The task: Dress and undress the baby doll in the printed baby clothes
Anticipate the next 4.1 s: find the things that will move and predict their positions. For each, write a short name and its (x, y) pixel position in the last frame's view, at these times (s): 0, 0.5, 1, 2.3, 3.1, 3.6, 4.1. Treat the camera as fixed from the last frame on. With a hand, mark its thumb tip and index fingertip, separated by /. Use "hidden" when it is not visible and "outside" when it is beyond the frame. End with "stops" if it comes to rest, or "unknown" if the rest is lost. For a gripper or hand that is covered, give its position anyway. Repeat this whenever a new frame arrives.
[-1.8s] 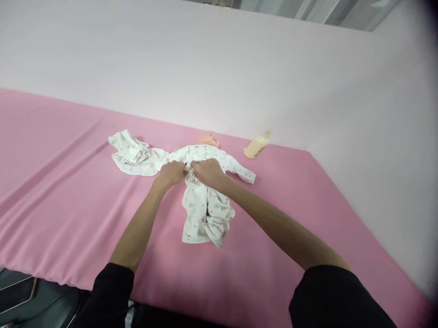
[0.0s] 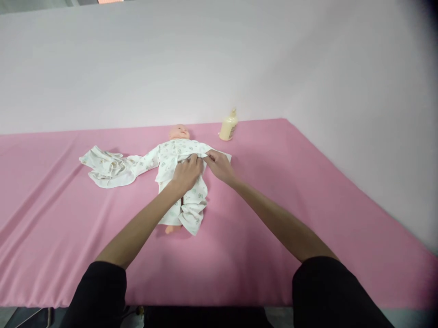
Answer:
left hand: (194, 167)/(197, 164) (193, 165)/(193, 165) (194, 170)/(191, 167) (194, 162)/(194, 162) (183, 153)/(187, 149) (186, 151)/(192, 154) (177, 160)/(177, 156)
right hand: (205, 157)/(208, 163) (206, 161)/(208, 166) (204, 168)/(208, 173) (210, 172)/(213, 176) (211, 169)/(213, 174) (190, 163)/(185, 161) (192, 156)/(187, 156)

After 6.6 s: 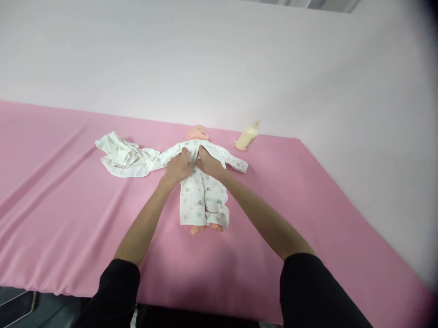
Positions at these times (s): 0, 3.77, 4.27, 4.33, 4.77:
left hand: (191, 164)/(189, 155) (173, 172)/(173, 176) (181, 176)/(177, 184) (182, 177)/(177, 185) (177, 177)/(174, 183)

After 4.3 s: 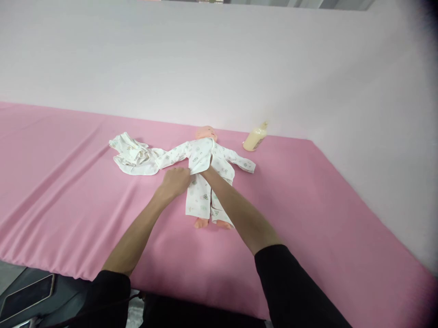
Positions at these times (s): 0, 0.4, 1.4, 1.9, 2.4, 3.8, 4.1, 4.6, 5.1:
white printed baby pants: hidden hidden (215, 198) (215, 197) hidden (223, 196) (225, 196) (217, 195) (216, 195)
white printed baby shirt: (207, 155) (208, 156) (218, 155) (218, 154) (220, 153) (222, 154) (226, 154) (228, 155) (219, 154)
left hand: (190, 175)/(185, 183) (185, 175)/(182, 181) (225, 163)/(228, 162) (231, 156)/(234, 158) (233, 164)/(235, 168) (237, 168)/(232, 169) (235, 164)/(238, 157) (232, 162)/(229, 161) (232, 166)/(232, 165)

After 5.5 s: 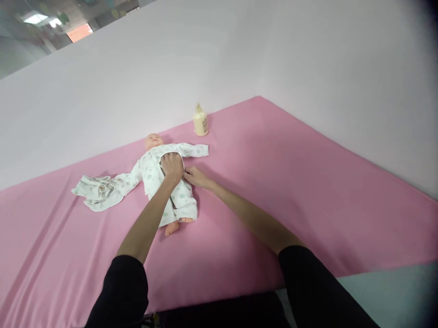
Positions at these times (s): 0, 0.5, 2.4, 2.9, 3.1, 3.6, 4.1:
white printed baby shirt: (161, 163) (160, 163) (159, 164) (158, 165) (158, 165) (156, 171) (156, 171)
right hand: (184, 175)/(187, 179) (185, 180)/(189, 183) (192, 185)/(195, 189) (190, 187)/(197, 191) (191, 188)/(197, 191) (187, 178)/(188, 176) (184, 175)/(173, 171)

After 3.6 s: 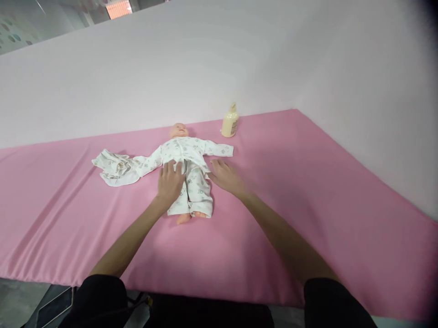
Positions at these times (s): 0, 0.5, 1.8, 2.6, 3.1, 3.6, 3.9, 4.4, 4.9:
left hand: (185, 174)/(184, 165) (165, 178)/(172, 171) (177, 209)/(175, 202) (170, 220)/(174, 221) (175, 220)/(178, 217) (178, 225)/(178, 216) (173, 228)/(177, 228) (173, 227)/(172, 229) (177, 225)/(186, 222)
right hand: (209, 172)/(210, 171) (206, 169)/(196, 163) (195, 211)/(198, 212) (200, 219)/(200, 224) (207, 218)/(204, 214) (209, 218)/(208, 216) (216, 218)/(212, 220) (204, 220)/(203, 216) (205, 224)/(198, 226)

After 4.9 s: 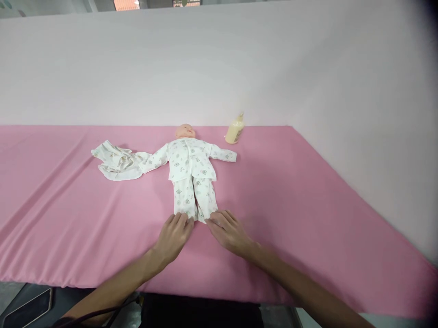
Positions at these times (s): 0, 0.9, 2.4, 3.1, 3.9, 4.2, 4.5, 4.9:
left hand: (185, 224)/(194, 221) (184, 177)/(187, 179) (182, 157)/(179, 155) (181, 159)/(180, 156) (182, 145)/(183, 145) (184, 146)/(185, 147) stops
right hand: (214, 224)/(207, 225) (198, 175)/(192, 175) unknown

